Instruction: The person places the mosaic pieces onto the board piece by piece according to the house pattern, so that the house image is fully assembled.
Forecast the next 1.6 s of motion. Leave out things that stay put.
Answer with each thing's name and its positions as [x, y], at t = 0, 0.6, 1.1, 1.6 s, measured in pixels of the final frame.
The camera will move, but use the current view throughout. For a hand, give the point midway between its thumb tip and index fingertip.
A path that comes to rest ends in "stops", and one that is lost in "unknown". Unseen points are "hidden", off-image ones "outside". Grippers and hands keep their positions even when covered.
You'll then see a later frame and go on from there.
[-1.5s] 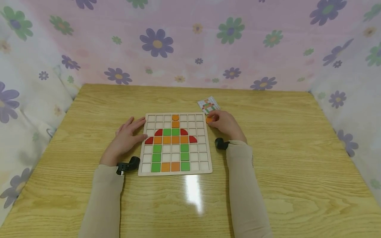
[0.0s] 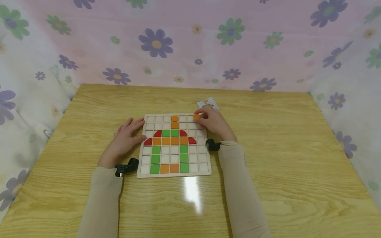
round orange mosaic piece: [196, 117] [189, 119] [185, 119] [183, 118]
right hand: [199, 117] [192, 119] [187, 118] [186, 119]

